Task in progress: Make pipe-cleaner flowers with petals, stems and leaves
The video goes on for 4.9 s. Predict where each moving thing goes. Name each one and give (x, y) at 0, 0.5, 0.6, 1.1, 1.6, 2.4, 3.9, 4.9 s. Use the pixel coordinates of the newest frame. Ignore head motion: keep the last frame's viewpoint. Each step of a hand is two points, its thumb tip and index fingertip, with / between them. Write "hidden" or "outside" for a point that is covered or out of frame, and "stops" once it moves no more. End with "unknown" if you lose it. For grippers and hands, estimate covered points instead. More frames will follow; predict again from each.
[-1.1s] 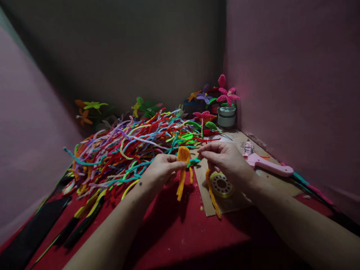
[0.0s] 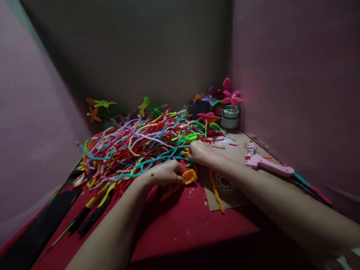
orange pipe-cleaner petal with stem: (187, 154) (197, 136) (200, 134) (212, 127) (229, 121) (223, 125) (204, 152) (192, 153)
green pipe-cleaner leaf: (202, 159) (206, 160) (204, 163) (209, 177) (206, 151) (201, 154) stops
left hand: (184, 183)/(181, 185) (186, 162)/(184, 164) (186, 153)/(183, 154) (201, 171)/(207, 165) (195, 146)/(197, 147) (195, 135)/(197, 136) (201, 152)/(198, 161) (200, 151)/(198, 155)
right hand: (187, 155)/(190, 156) (202, 129)/(203, 130) (203, 130)/(204, 131) (213, 127)/(215, 127) (224, 123)/(227, 122) (217, 127)/(218, 125) (203, 134)/(200, 143) unknown

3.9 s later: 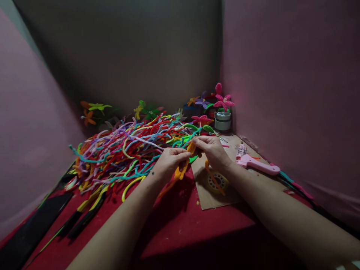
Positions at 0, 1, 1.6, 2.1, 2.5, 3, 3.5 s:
orange pipe-cleaner petal with stem: (190, 152) (187, 152) (178, 143) (175, 143) (175, 143) (176, 143) (179, 145)
pink hot glue gun: (247, 160) hidden (214, 118) (214, 134) (213, 137) (214, 135) (214, 141)
left hand: (192, 154)/(190, 162) (191, 152)/(189, 156) (182, 145)/(180, 149) (177, 142)/(176, 147) (178, 143)/(177, 148) (179, 144)/(177, 149) (181, 147)/(179, 152)

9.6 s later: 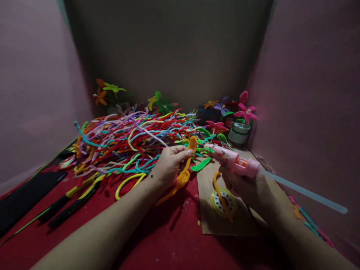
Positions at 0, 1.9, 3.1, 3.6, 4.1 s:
right hand: (224, 165)/(214, 150) (221, 169)/(213, 151) (223, 167)/(224, 167) (223, 167)/(217, 154) (223, 168)/(217, 155)

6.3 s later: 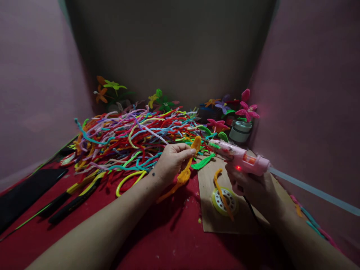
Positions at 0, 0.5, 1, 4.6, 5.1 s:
pink hot glue gun: (242, 158) (242, 157) (242, 158) (239, 162) (235, 164)
right hand: (226, 165)/(224, 159) (226, 166)/(224, 163) (224, 166)/(225, 167) (227, 169)/(218, 156) (222, 171)/(212, 152)

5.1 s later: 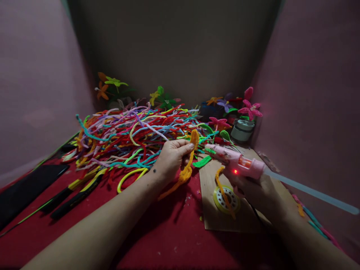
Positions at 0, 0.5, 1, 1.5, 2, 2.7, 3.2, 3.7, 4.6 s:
pink hot glue gun: (238, 161) (239, 161) (236, 163) (238, 161) (235, 164) (238, 162) (237, 165) (255, 160) (266, 176)
right hand: (225, 168)/(215, 149) (225, 167)/(216, 147) (224, 170)/(212, 150) (225, 167)/(215, 147) (223, 172)/(211, 152) (225, 169)/(215, 147) (224, 174)/(210, 152) (250, 168)/(250, 160) (222, 174)/(215, 168)

